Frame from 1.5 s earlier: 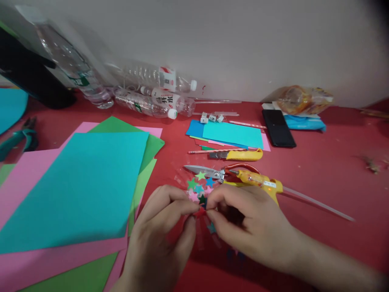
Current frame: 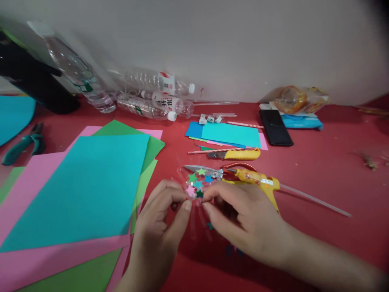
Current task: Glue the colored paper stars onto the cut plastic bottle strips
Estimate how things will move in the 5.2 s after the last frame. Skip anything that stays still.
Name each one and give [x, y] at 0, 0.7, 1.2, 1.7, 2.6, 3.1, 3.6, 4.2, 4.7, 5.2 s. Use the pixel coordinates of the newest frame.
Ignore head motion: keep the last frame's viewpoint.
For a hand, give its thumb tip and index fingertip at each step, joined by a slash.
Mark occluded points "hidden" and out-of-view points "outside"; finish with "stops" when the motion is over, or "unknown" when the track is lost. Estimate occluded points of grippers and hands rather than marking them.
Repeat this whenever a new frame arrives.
cut plastic bottle top with star-decorated strips: [198, 188] [194, 187] [193, 192] [194, 192] [194, 192] [193, 189] [192, 190] [193, 194] [184, 192] [182, 192]
red paper star: [196, 202] hidden hidden hidden hidden [174, 182] hidden hidden hidden hidden
left hand: [183, 198]/[187, 213] [181, 198]/[188, 201] [181, 196]/[183, 197] [181, 190]/[181, 198] [177, 193]/[177, 192] [170, 190]/[171, 185] [163, 181]/[167, 197] [182, 191]/[179, 204] [178, 200]/[180, 200] [180, 200]/[183, 198]
right hand: [209, 204]/[207, 210] [216, 199]/[210, 203] [216, 200]/[210, 200] [214, 208]/[212, 209] [208, 215]/[212, 213] [212, 210]/[209, 212] [217, 198]/[212, 204] [212, 206]/[207, 204] [186, 199]/[191, 197] [187, 194]/[188, 199]

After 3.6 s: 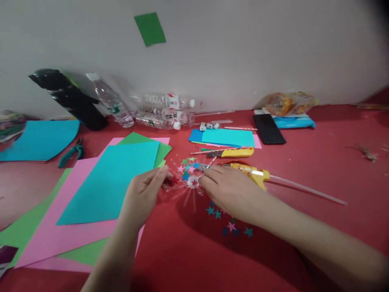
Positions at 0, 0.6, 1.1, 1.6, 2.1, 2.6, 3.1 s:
cut plastic bottle top with star-decorated strips: [191, 178] [191, 179] [184, 177] [183, 178] [187, 179] stops
left hand: [169, 170]/[172, 183] [182, 176]/[181, 189] [180, 184]/[181, 184] [181, 183]/[184, 183] [172, 181]/[176, 171] [167, 174]/[169, 169] [161, 172]/[162, 163]
right hand: [212, 185]/[208, 190] [205, 186]/[202, 187] [184, 180]/[190, 181] [187, 179]/[188, 184] [195, 184]/[191, 179] [205, 182]/[199, 176] [208, 179]/[200, 178]

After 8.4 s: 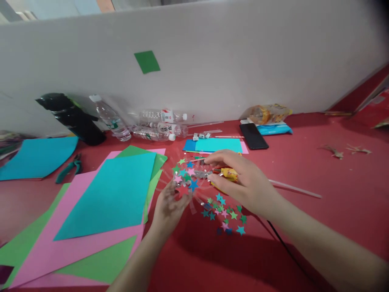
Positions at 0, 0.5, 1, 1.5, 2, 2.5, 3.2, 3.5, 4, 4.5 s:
cut plastic bottle top with star-decorated strips: [188, 180] [188, 180] [192, 182] [194, 183] [196, 184] [196, 184] [195, 184] [195, 184] [190, 182] [188, 186]
left hand: [182, 181]/[182, 175] [192, 190]/[185, 178] [190, 193]/[183, 188] [200, 198]/[198, 187] [202, 200]/[198, 184] [204, 203]/[197, 188] [202, 199]/[196, 192] [202, 199]/[198, 187] [197, 194]/[194, 183] [188, 195]/[187, 188]
right hand: [211, 175]/[206, 167] [213, 176]/[203, 173] [215, 177]/[207, 179] [213, 176]/[205, 173] [209, 183]/[204, 178] [210, 182]/[209, 189] [211, 190]/[207, 181] [210, 194]/[208, 187] [217, 167]/[212, 159] [204, 185]/[198, 182]

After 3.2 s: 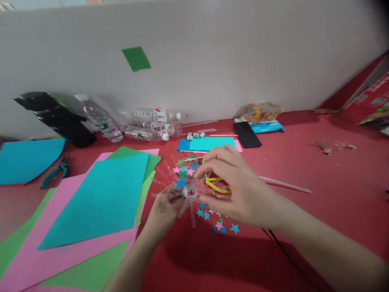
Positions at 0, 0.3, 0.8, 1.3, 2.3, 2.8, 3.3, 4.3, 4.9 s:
left hand: [196, 199]/[190, 192] [196, 199]/[191, 187] [191, 195]/[187, 184] [182, 197]/[181, 189] [171, 184]/[173, 180] [162, 182]/[167, 181] [164, 180]/[168, 181] stops
right hand: [203, 191]/[199, 182] [202, 195]/[200, 188] [209, 167]/[204, 159] [198, 186]/[192, 183] [209, 173]/[208, 173] [220, 201]/[222, 207] [236, 194]/[238, 199] [221, 217]/[221, 220] [223, 221]/[222, 223]

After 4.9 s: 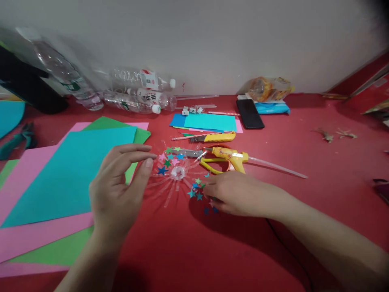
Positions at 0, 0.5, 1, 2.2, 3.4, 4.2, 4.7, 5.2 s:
blue paper star: hidden hidden hidden [180, 164] [183, 173] [179, 174] stops
left hand: [151, 159]/[157, 160] [142, 155]/[146, 156] [144, 156]/[149, 158] [170, 178]/[175, 178] [177, 178]/[180, 176] stops
right hand: [214, 202]/[214, 205] [211, 204]/[209, 206] [209, 206]/[210, 208] [190, 164]/[190, 169] [193, 172]/[189, 176] [187, 170]/[187, 177] stops

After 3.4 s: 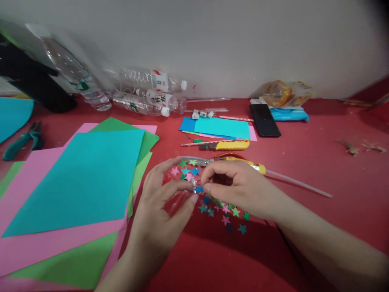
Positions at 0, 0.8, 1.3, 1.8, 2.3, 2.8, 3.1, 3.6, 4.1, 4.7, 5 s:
left hand: [191, 192]/[194, 191] [188, 190]/[195, 188] [189, 194]/[197, 191] [191, 193]/[196, 192] [193, 192]/[194, 194] [193, 194]/[197, 194] [190, 188]/[194, 193] [189, 186]/[194, 191] [186, 189]/[195, 188] [176, 183]/[179, 191] [170, 176]/[175, 182]
right hand: [209, 189]/[206, 194] [204, 186]/[204, 194] [203, 185]/[206, 193] [203, 187]/[206, 196] [202, 185]/[208, 196] [203, 190]/[207, 199] [200, 192]/[202, 199] [200, 197]/[202, 199] [201, 188]/[206, 198] [209, 190]/[200, 192] [199, 194]/[197, 192]

